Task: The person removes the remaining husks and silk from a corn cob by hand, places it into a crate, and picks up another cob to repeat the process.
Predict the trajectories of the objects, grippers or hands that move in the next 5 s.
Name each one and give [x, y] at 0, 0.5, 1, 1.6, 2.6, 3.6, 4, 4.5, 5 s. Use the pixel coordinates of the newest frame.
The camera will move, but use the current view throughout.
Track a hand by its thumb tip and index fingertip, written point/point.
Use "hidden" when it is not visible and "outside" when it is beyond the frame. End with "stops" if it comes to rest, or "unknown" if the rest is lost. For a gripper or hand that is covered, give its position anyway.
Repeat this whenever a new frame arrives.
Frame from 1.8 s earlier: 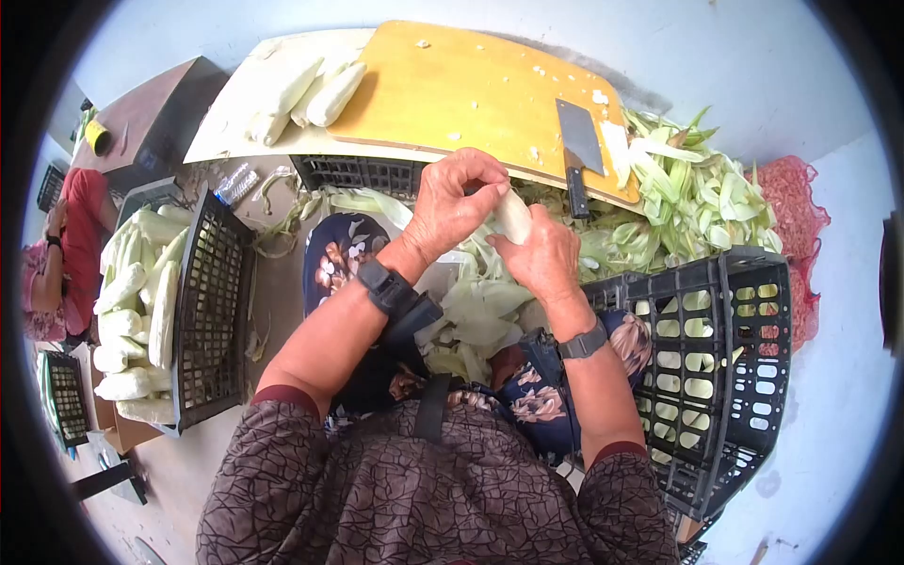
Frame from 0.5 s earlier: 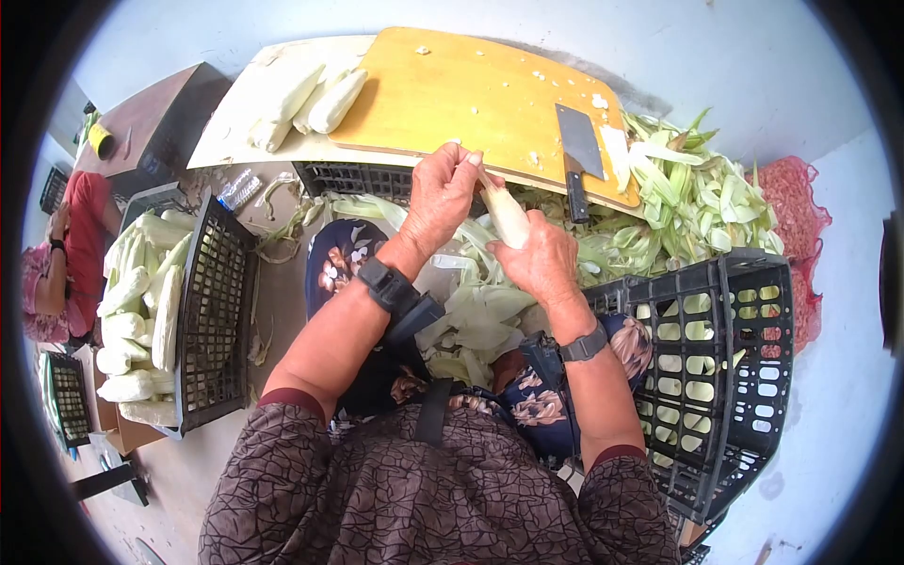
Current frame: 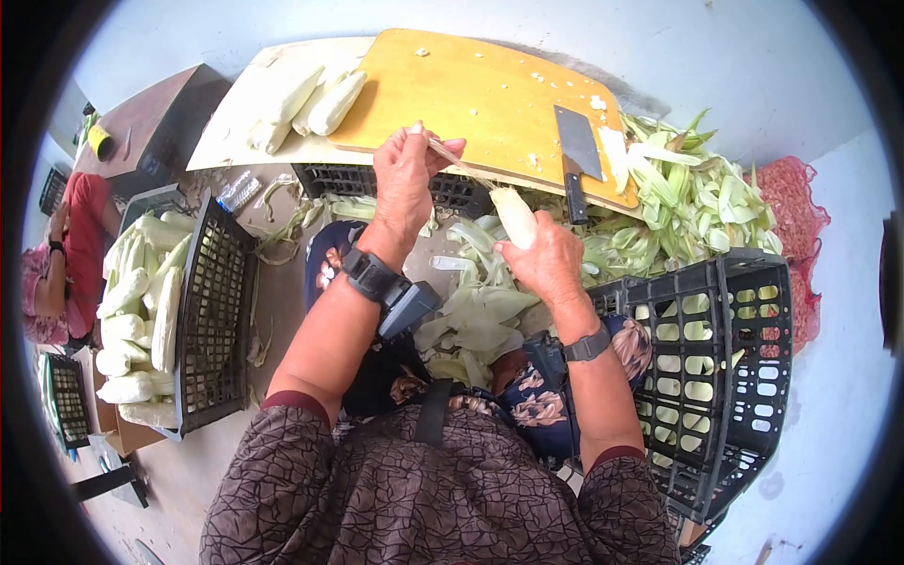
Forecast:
pale corn cob in thin husk: [517, 220] [536, 216] [546, 213] [529, 221] [518, 223] [538, 219] [550, 217] [537, 222] [522, 222]
left hand: [420, 124]/[437, 140] [403, 116]/[422, 139] [486, 159]/[490, 153] [514, 200]/[514, 185] [505, 185]/[494, 195] [444, 127]/[453, 160] [498, 186]/[500, 175] [514, 200]/[519, 192] [504, 188]/[499, 193]
right hand: [500, 247]/[530, 231] [517, 241]/[547, 228] [525, 237]/[558, 227] [513, 241]/[543, 229] [505, 248]/[533, 232] [518, 246]/[546, 230] [526, 240]/[556, 226] [521, 243]/[548, 229] [507, 251]/[535, 232]

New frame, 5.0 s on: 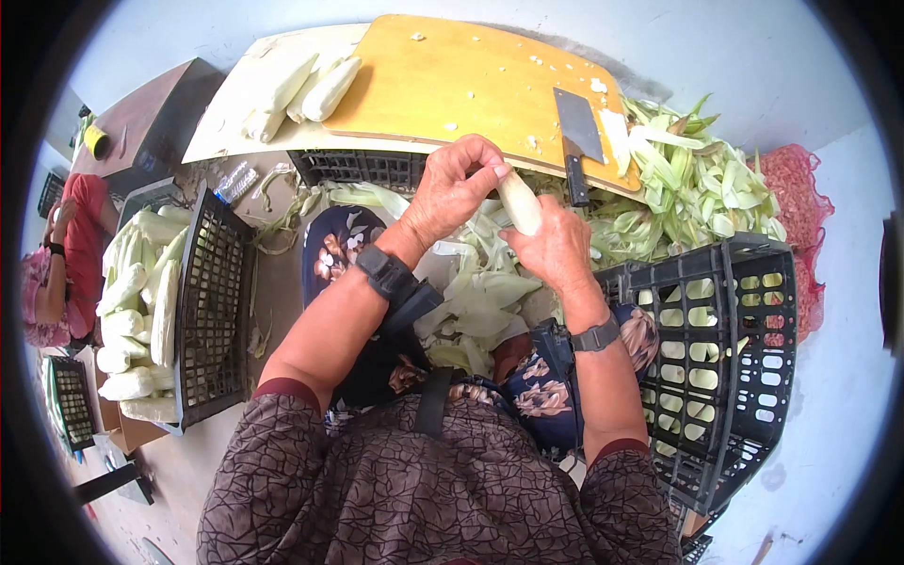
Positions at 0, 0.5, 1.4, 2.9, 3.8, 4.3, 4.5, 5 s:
pale corn cob in thin husk: [521, 205] [526, 210] [557, 208] [528, 226] [532, 241] stops
left hand: [502, 169]/[497, 174] [454, 120]/[461, 135] [535, 261]/[533, 187] [529, 253]/[536, 231] [529, 256]/[539, 253] [523, 242]/[543, 248] [525, 244]/[540, 248] [528, 250]/[538, 249]
right hand: [507, 234]/[535, 215] [515, 237]/[541, 217] [538, 218]/[531, 204] [598, 185]/[584, 172] [652, 177]/[629, 185] [590, 189]/[587, 181] [595, 188]/[590, 186] [656, 185]/[643, 187]

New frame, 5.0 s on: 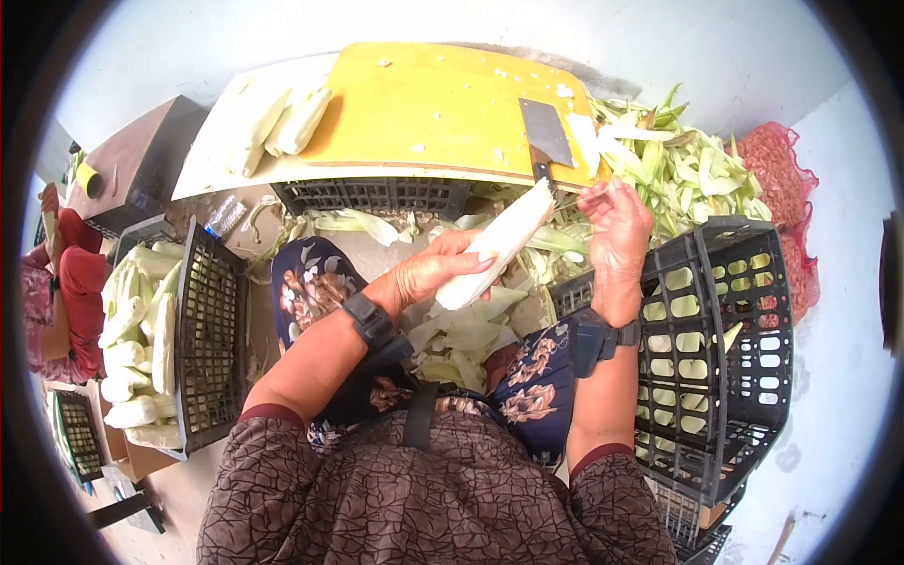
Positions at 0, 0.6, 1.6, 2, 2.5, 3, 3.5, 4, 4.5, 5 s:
pale corn cob in thin husk: [496, 246] [492, 247] [492, 251] [489, 252] [489, 251] [488, 251] [489, 253] [487, 261] stops
left hand: [491, 258]/[506, 257] [482, 245]/[500, 250] [486, 238]/[505, 245] [488, 249]/[504, 240] [492, 255]/[502, 241] [492, 255]/[501, 241] [491, 254]/[501, 245] [488, 247]/[503, 244] [493, 257]/[503, 243] [493, 265]/[505, 248]
right hand: [618, 180]/[604, 184] [569, 189]/[565, 171] [551, 193]/[554, 199] [593, 178]/[580, 191] [580, 183]/[570, 181] [541, 202]/[541, 201] [587, 186]/[575, 197] [639, 187]/[633, 188] [551, 199]/[544, 195] [544, 204]/[540, 211]

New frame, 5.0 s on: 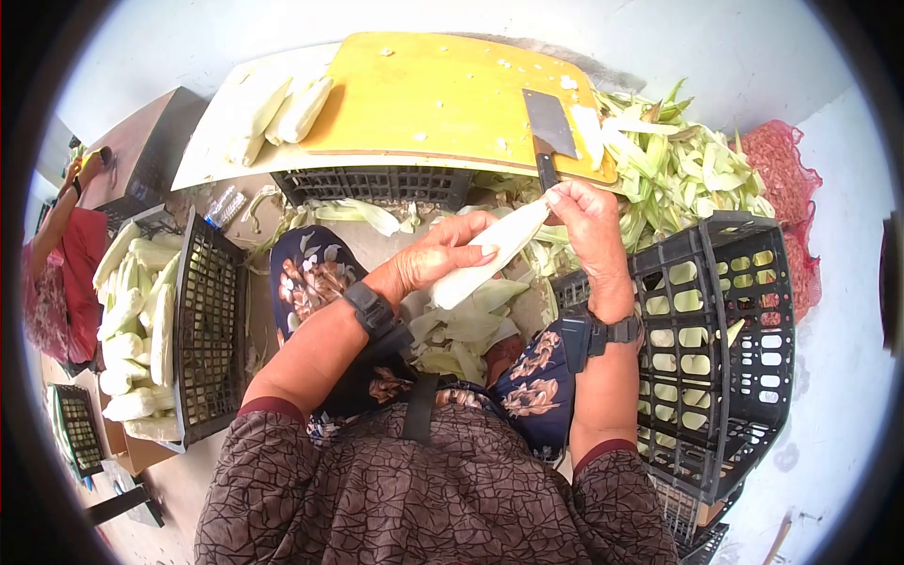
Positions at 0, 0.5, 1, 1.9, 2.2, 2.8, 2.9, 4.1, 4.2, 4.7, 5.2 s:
pale corn cob in thin husk: [490, 253] [493, 246] [497, 239] [503, 233] [503, 234] [500, 231] [499, 230] [499, 227] [500, 228] [500, 228] [479, 213]
left hand: [496, 255]/[508, 238] [498, 251]/[508, 232] [500, 258]/[504, 228] [501, 257]/[499, 226] [498, 258]/[496, 226] [498, 253]/[499, 227] [495, 253]/[496, 226] [494, 251]/[490, 222] [493, 250]/[491, 221] [496, 254]/[491, 225] [490, 226]/[490, 197]
right hand: [548, 194]/[544, 201] [569, 191]/[568, 190] [551, 202]/[549, 198] [553, 206]/[549, 199] [551, 207]/[548, 201] [572, 197]/[568, 195] [576, 196]/[575, 192] [554, 202]/[553, 194] [552, 202]/[550, 193] [560, 202]/[559, 197] [547, 201]/[559, 192]

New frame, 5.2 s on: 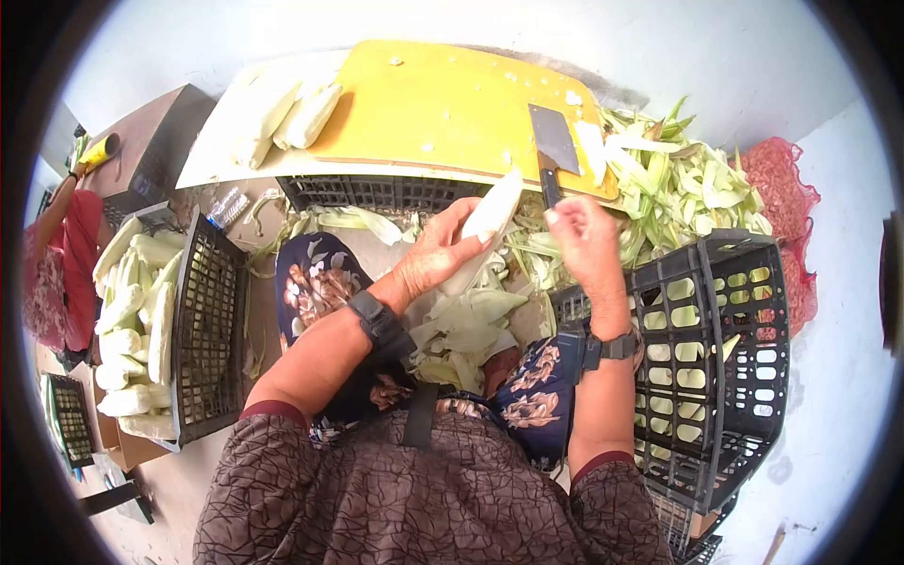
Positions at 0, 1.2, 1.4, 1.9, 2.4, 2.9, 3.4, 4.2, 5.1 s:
pale corn cob in thin husk: [484, 226] [482, 234] [500, 215] [510, 188] [514, 202] [526, 209] [515, 217] [510, 217] [503, 218]
left hand: [495, 240]/[495, 211] [459, 185]/[481, 180] [473, 151]/[498, 159] [509, 191]/[515, 176] [508, 203]/[515, 184] [487, 173]/[493, 153] [485, 182]/[494, 171] [485, 187]/[486, 178] [480, 168]/[472, 176]
right hand: [550, 216]/[562, 207] [473, 272]/[495, 247] [489, 259]/[511, 236] [493, 231]/[523, 209] [486, 237]/[487, 194] [502, 238]/[515, 208] [498, 244]/[519, 220] [501, 246]/[523, 226] [493, 252]/[518, 230]

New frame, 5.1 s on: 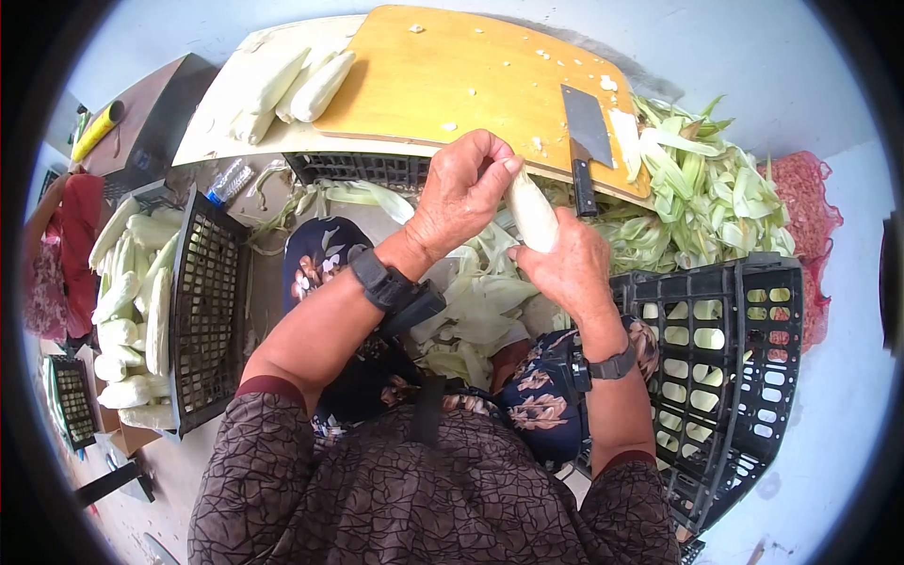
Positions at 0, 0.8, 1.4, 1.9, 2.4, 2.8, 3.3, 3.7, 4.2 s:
pale corn cob in thin husk: [533, 215] [526, 211] [549, 212] [557, 210] [560, 208] [561, 209] [546, 215] [538, 215] [550, 221]
left hand: [514, 161]/[504, 169] [495, 142]/[495, 158] [411, 93]/[428, 114] [491, 131]/[492, 148] [497, 134]/[476, 188] [494, 147]/[494, 148] [525, 185]/[524, 176] [513, 170]/[508, 174] [452, 103]/[455, 137]
right hand: [519, 252]/[548, 230] [516, 252]/[547, 231] [530, 249]/[560, 235] [532, 246]/[566, 232] [535, 243]/[570, 230] [536, 243]/[569, 229] [527, 247]/[558, 228] stops

